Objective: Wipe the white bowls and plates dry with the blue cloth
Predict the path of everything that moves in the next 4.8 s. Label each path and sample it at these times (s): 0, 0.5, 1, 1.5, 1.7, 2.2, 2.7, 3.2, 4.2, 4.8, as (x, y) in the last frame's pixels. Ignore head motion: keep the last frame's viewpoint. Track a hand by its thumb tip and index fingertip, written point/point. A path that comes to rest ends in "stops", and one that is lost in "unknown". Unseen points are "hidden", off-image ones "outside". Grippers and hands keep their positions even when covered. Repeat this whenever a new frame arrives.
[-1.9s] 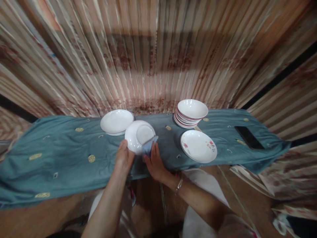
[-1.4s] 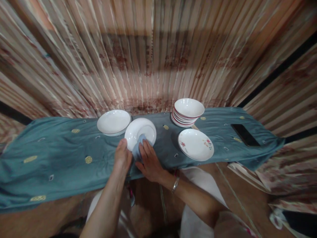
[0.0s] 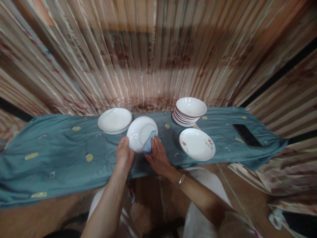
blue cloth: (150, 142) (145, 145) (141, 136) (149, 128) (152, 130) (154, 139) (153, 145) (147, 153) (143, 137) (148, 134)
right hand: (146, 155)/(151, 139) (138, 164)/(143, 145) (137, 150)/(141, 132) (147, 137)/(152, 123) (151, 137)/(155, 125) (152, 145)/(157, 134) (149, 153)/(154, 141) (144, 164)/(148, 149) (138, 150)/(143, 132) (144, 142)/(152, 128)

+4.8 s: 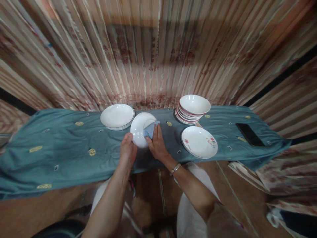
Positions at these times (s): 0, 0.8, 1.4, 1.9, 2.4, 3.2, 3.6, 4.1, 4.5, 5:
blue cloth: (151, 130) (146, 143) (144, 132) (150, 130) (150, 137) (143, 135) (146, 125) (151, 121) (157, 122) (158, 124)
left hand: (134, 132)/(134, 135) (133, 131)/(132, 134) (134, 132)/(134, 135) (134, 132)/(133, 135) (134, 132)/(132, 135) (138, 132)/(137, 135) (141, 132)/(139, 134) (140, 133)/(140, 134) (139, 133)/(139, 135) (137, 130)/(136, 133)
right hand: (146, 138)/(155, 125) (139, 156)/(148, 137) (141, 142)/(148, 125) (146, 138)/(153, 125) (146, 148)/(153, 132) (139, 149)/(141, 132) (145, 134)/(146, 119) (155, 121)/(155, 111) (162, 120)/(159, 114) (163, 121)/(160, 118)

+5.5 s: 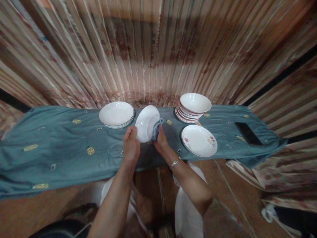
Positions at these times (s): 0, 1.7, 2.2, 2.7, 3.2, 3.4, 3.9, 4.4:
white plate: (147, 124) (155, 132) (155, 135) stops
blue cloth: (157, 129) (173, 128) (166, 132) (152, 127) (139, 139) (150, 152) (172, 152) (168, 133)
left hand: (138, 127)/(137, 129) (159, 144)/(161, 144) (159, 150)/(163, 151) (160, 152)/(163, 153) (157, 154)/(156, 156) (148, 146)/(147, 155) (143, 143)/(137, 137) (147, 143)/(141, 137)
right hand: (160, 124)/(153, 121) (169, 128)/(166, 126) (166, 131)/(165, 125) (151, 129)/(149, 123) (141, 142)/(137, 144) (146, 150)/(142, 153) (170, 148)/(166, 152) (171, 134)/(168, 129)

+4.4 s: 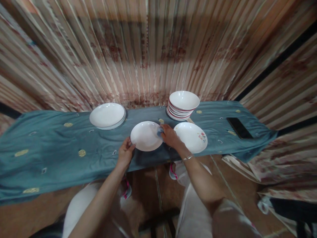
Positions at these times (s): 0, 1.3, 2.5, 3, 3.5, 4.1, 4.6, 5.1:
white plate: (147, 136) (195, 137) (191, 137) stops
blue cloth: (159, 132) (210, 134) (208, 129) (145, 138) (119, 130) (113, 133) (134, 153) (145, 133)
white plate: (107, 115) (107, 115) (107, 115) (107, 115) (107, 115) (108, 118) (131, 127) (144, 143)
left hand: (137, 143)/(132, 138) (181, 142)/(179, 133) (175, 141)/(169, 131) unknown
right hand: (163, 133)/(160, 128) (214, 135)/(210, 129) (209, 132)/(205, 124) (147, 138)/(142, 132) (122, 127)/(116, 119) (117, 130)/(117, 131) (136, 149)/(131, 144) (147, 137)/(147, 128)

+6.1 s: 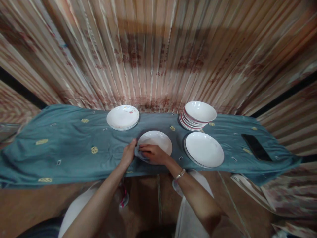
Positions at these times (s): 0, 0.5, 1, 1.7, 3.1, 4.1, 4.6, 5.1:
blue cloth: (141, 153) (159, 155) (152, 136) (140, 140) (141, 138) (157, 166) (172, 155) (163, 139)
right hand: (143, 154)/(137, 152) (164, 154)/(161, 154) (156, 140)/(152, 136) (144, 147)/(138, 141) (143, 145)/(138, 139) (153, 160)/(154, 166) (168, 151)/(169, 159) (163, 139)/(163, 142)

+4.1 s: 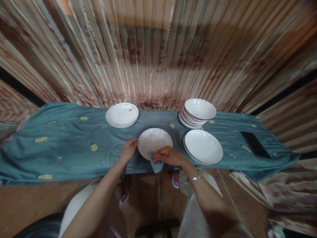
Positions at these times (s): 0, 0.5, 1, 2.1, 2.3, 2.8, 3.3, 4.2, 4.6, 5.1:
blue cloth: (157, 163) (171, 152) (162, 136) (156, 151) (155, 154) (164, 142) (153, 138) (157, 145) (151, 141) (153, 132)
right hand: (153, 157)/(153, 163) (167, 148)/(168, 156) (162, 137)/(162, 140) unknown

